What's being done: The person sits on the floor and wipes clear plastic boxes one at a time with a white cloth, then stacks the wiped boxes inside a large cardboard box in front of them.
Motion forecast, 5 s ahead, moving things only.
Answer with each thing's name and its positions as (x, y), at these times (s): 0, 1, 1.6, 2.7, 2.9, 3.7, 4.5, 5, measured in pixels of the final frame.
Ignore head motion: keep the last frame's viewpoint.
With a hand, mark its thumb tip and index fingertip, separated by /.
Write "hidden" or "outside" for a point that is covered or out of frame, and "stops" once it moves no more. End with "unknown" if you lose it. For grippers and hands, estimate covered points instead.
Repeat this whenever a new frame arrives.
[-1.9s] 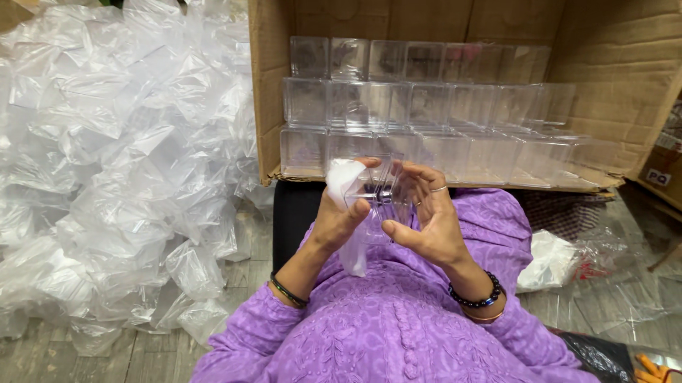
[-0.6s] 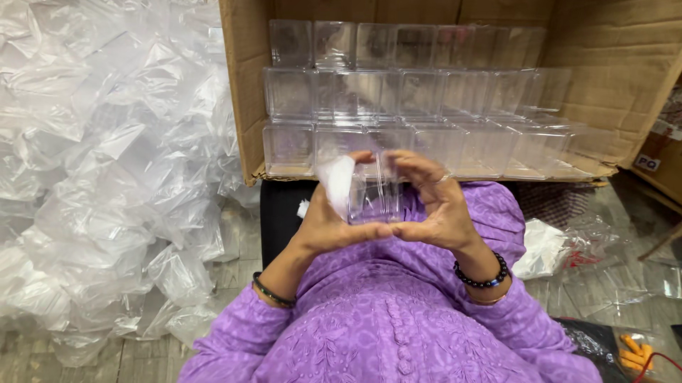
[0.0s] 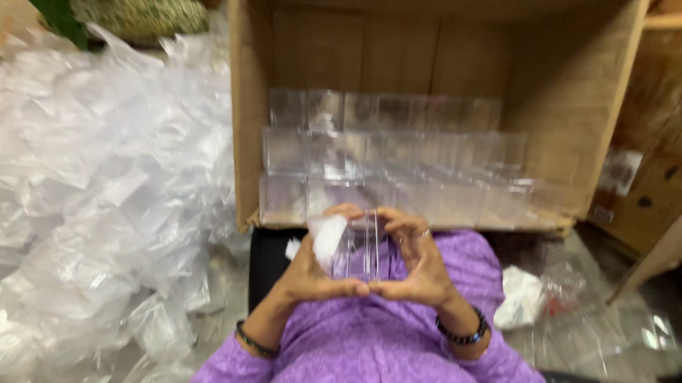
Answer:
white cloth: (328, 240) (283, 242) (290, 227) (287, 239) (289, 235) (287, 230) (370, 203) (315, 244)
clear plastic box: (357, 247) (321, 243) (322, 215) (389, 157) stops
clear plastic box: (483, 114) (483, 114) (483, 114) (483, 114) (483, 114) (496, 126) (397, 207) (349, 243)
left hand: (364, 293)/(356, 216) (328, 272)/(308, 221) (335, 247)/(309, 209) (309, 244)/(315, 250) (309, 243)/(313, 246) (313, 239)/(310, 235) (409, 234)/(394, 184) (349, 270)/(339, 215)
right hand: (374, 287)/(388, 226) (342, 293)/(339, 239) (335, 274)/(338, 222) (396, 171)/(390, 150) (434, 134)/(438, 112) (498, 131)/(516, 105) (408, 246)/(424, 199) (367, 285)/(380, 231)

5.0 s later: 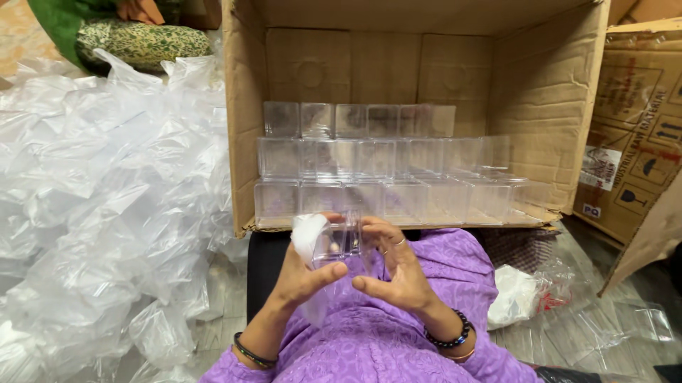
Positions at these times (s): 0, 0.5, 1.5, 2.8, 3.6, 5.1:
white cloth: (308, 243) (315, 251) (303, 235) (265, 209) (226, 224) (316, 184)
clear plastic box: (341, 243) (343, 257) (337, 240) (451, 140) (413, 160) (413, 160)
clear plastic box: (440, 120) (440, 120) (440, 120) (440, 120) (450, 134) (357, 200)
left hand: (340, 266)/(330, 216) (354, 290)/(342, 229) (343, 270)/(330, 204) (303, 213)/(298, 201) (255, 229)/(259, 228) (340, 209)/(340, 157)
right hand: (358, 282)/(369, 229) (355, 301)/(366, 244) (360, 275)/(359, 218) (450, 155)/(465, 129) (438, 144)/(442, 128) (376, 227)/(392, 167)

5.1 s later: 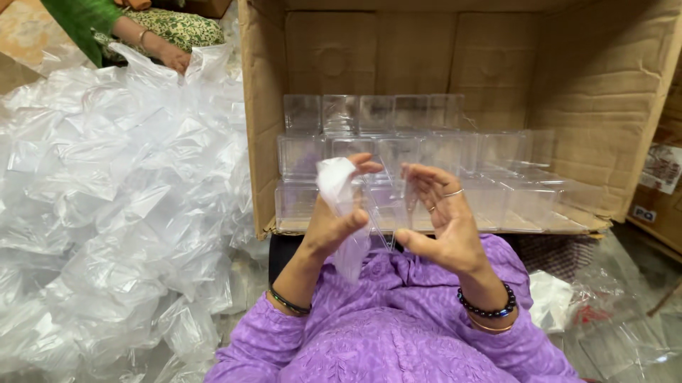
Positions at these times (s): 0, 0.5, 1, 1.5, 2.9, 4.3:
white cloth: (339, 191) (348, 222) (353, 265) (331, 241) (325, 234) (338, 249)
clear plastic box: (382, 207) (380, 228) (388, 256) (383, 256) (365, 241) (367, 255)
left hand: (364, 222)/(364, 159) (391, 264)/(377, 187) (374, 232)/(386, 211) (385, 296)/(363, 202) (358, 245)/(349, 196) (386, 298)/(367, 220)
right hand: (402, 237)/(421, 172) (397, 277)/(419, 212) (405, 299)/(398, 241) (400, 292)/(426, 229) (387, 282)/(386, 228) (385, 301)/(395, 250)

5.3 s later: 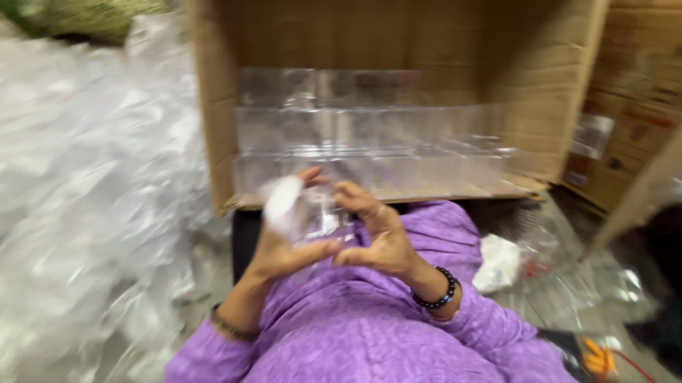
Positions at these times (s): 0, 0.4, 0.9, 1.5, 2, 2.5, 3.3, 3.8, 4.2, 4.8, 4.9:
white cloth: (282, 207) (285, 206) (226, 189) (224, 176) (228, 181) (218, 186) (200, 204) (191, 215) (193, 211) (231, 171) (225, 178)
clear plastic box: (323, 213) (392, 190) (426, 141) (421, 149) (415, 144) (419, 133) stops
clear plastic box: (402, 87) (402, 87) (402, 87) (402, 87) (402, 87) (402, 87) (403, 102) (404, 101) (406, 95) (465, 146) (465, 151)
left hand: (337, 252)/(317, 171) (319, 235)/(311, 180) (258, 192)/(263, 191) (258, 183)/(260, 182) (261, 189)/(261, 185) (254, 197)/(253, 192) (236, 205)/(223, 215) (227, 214)/(212, 227) (232, 217)/(221, 224) (264, 183)/(265, 179) (260, 189)/(261, 184)
right hand: (346, 255)/(343, 196) (406, 203)/(406, 159) (434, 144)/(429, 121) (454, 138)/(458, 114) (426, 163)/(433, 156) (449, 153)/(467, 138) (397, 118)/(390, 101) (404, 112)/(386, 93) (406, 103)/(392, 80) (480, 150)/(477, 131) (478, 152)/(478, 137)

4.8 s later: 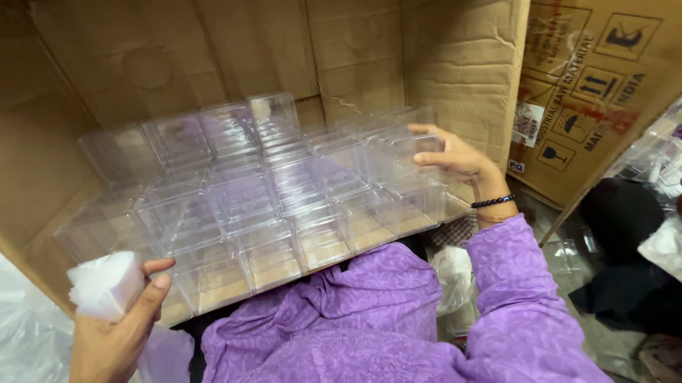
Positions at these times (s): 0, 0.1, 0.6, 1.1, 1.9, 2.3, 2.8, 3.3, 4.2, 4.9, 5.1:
white cloth: (107, 285) (102, 297) (87, 304) (100, 298) (74, 356) (79, 318) (76, 284) (61, 207) (67, 114) (79, 252) (96, 106)
clear plastic box: hidden hidden hidden hidden (294, 114) (469, 113) (445, 143) hidden hidden hidden hidden
row of clear plastic boxes: (192, 138) (192, 138) (192, 138) (192, 138) (192, 138) (192, 138) (192, 138) (213, 130) (202, 111) (216, 227) (221, 226)
left hand: (161, 284)/(165, 270) (159, 291)/(162, 277) (145, 300)/(145, 288) (156, 296)/(157, 283) (128, 337)/(129, 329) (133, 294)/(129, 287) (125, 279)/(127, 268) (165, 153)/(132, 142) (138, 139)/(55, 123) (141, 252)/(90, 267) (142, 142)/(109, 145)
right hand: (416, 161)/(409, 132) (414, 162)/(412, 138) (430, 132)/(437, 116) (415, 154)/(415, 129) (291, 129)/(277, 98) (465, 113)/(482, 82) (434, 142)/(461, 116) (267, 124)/(280, 92) (282, 123)/(314, 82) (290, 187)/(314, 148) (287, 116)/(314, 87)

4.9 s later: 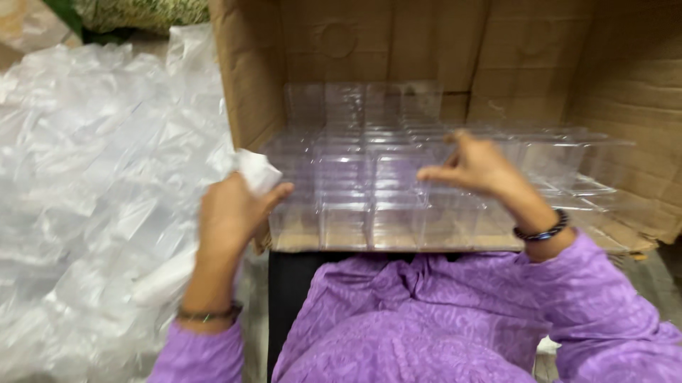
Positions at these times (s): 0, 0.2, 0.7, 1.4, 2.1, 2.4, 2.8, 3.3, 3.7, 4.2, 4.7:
white cloth: (257, 172) (301, 64) (297, 95) (292, 100) (409, 135) (420, 138) (422, 150) (341, 158) (393, 93) (261, 267) (351, 273)
row of clear plastic boxes: (362, 103) (362, 103) (369, 93) (415, 48) (590, 161) (603, 165) (594, 174) (563, 169) (553, 186) stops
left hand: (295, 187)/(258, 187) (323, 100)/(297, 97) (325, 103)/(299, 103) (345, 54)/(306, 22) (461, 124)/(429, 121) (478, 127)/(449, 120) (474, 149)/(447, 140) (436, 168)/(421, 150) (394, 127)/(386, 115) (254, 204)/(268, 195) (315, 218)/(356, 200)
right hand: (423, 171)/(452, 142) (434, 107)/(466, 85) (411, 124)/(422, 82) (465, 65)/(496, 17) (620, 163)/(647, 122) (636, 165)/(663, 125) (642, 171)/(665, 130) (582, 175)/(641, 120) (603, 159)/outside (384, 189)/(399, 141) (352, 277)/(355, 244)

